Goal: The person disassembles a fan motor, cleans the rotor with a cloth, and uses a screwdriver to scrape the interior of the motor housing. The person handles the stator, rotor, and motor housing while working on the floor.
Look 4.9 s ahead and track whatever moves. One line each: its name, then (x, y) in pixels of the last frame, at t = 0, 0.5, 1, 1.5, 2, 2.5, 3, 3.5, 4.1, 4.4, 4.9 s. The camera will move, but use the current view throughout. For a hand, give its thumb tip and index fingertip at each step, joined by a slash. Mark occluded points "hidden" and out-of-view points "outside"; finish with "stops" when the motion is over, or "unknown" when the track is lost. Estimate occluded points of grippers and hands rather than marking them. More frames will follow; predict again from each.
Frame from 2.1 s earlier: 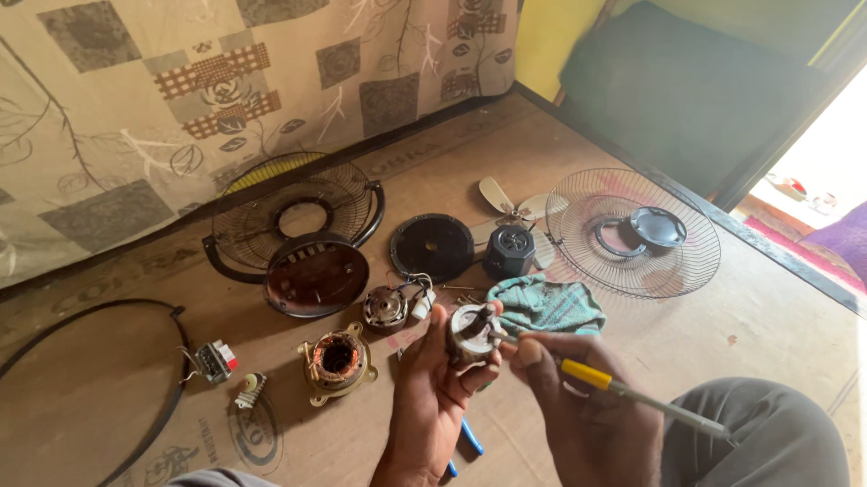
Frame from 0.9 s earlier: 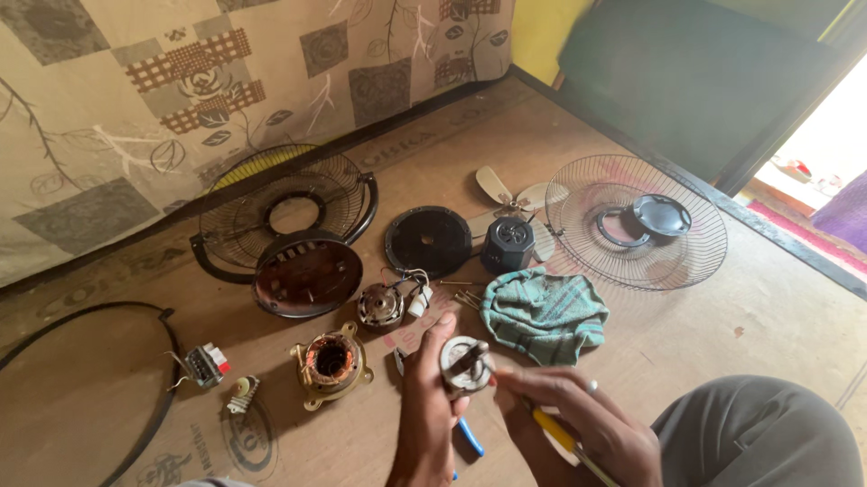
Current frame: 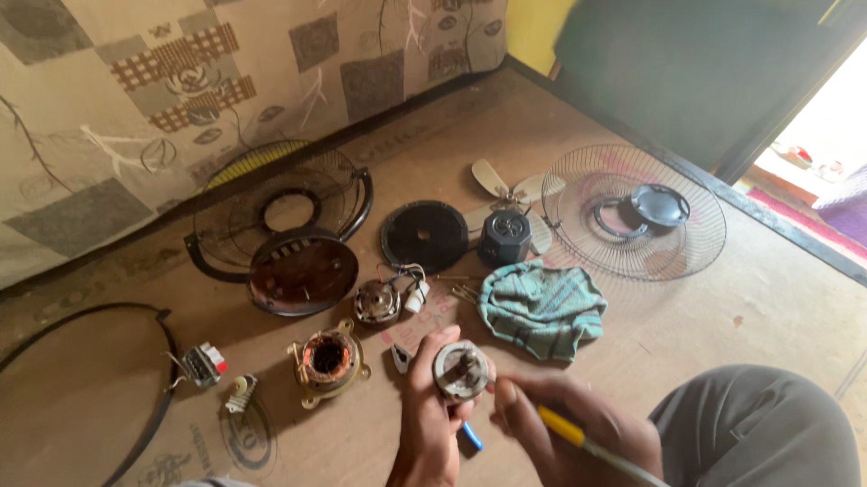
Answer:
metal motor rotor with shaft: (461, 371) (459, 371) (460, 371) (456, 373) (459, 372) (488, 342) (484, 336) (477, 341) (476, 352) stops
yellow-handled screwdriver: (574, 436) (563, 415) (561, 417) (547, 434) (548, 456) (584, 389) (588, 390) (557, 424) (557, 407) (552, 407) (556, 400)
left hand: (443, 327)/(475, 363) (441, 334)/(468, 363) (441, 337)/(463, 357) (440, 336)/(468, 362) (443, 338)/(469, 364) (469, 316)/(477, 362) (461, 327)/(485, 306) (426, 309)/(490, 336) (439, 323)/(489, 355) (440, 323)/(485, 360) (439, 322)/(483, 364)
right hand: (507, 388)/(510, 369) (500, 385)/(505, 370) (497, 390)/(510, 369) (492, 399)/(499, 377) (494, 410)/(496, 383) (532, 359)/(524, 344) (534, 353)/(523, 345) (509, 372)/(511, 360) stops

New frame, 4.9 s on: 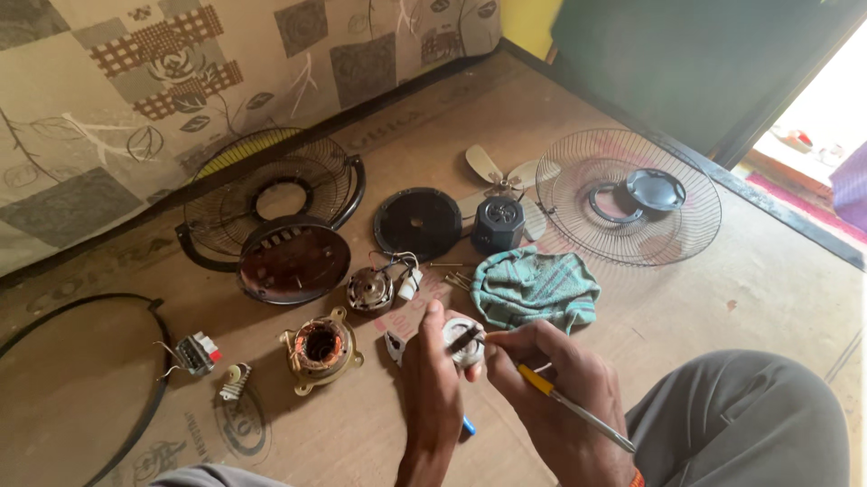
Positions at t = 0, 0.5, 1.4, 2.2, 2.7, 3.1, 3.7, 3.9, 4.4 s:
yellow-handled screwdriver: (547, 388) (554, 398) (547, 383) (553, 397) (551, 391) (550, 370) (550, 388) (547, 385) (542, 374)
left hand: (429, 312)/(475, 353) (424, 308)/(472, 348) (424, 312)/(468, 350) (420, 309)/(465, 346) (416, 302)/(458, 334) (417, 299)/(459, 336) (414, 301)/(456, 332) (416, 302)/(457, 336) (419, 306)/(458, 344)
right hand: (496, 366)/(500, 347) (497, 368)/(498, 351) (494, 359)/(498, 347) (489, 356)/(493, 355) (492, 358)/(489, 351) (490, 350)/(486, 349) (487, 360)/(486, 360) (487, 357)/(484, 350) (487, 363)/(485, 346)

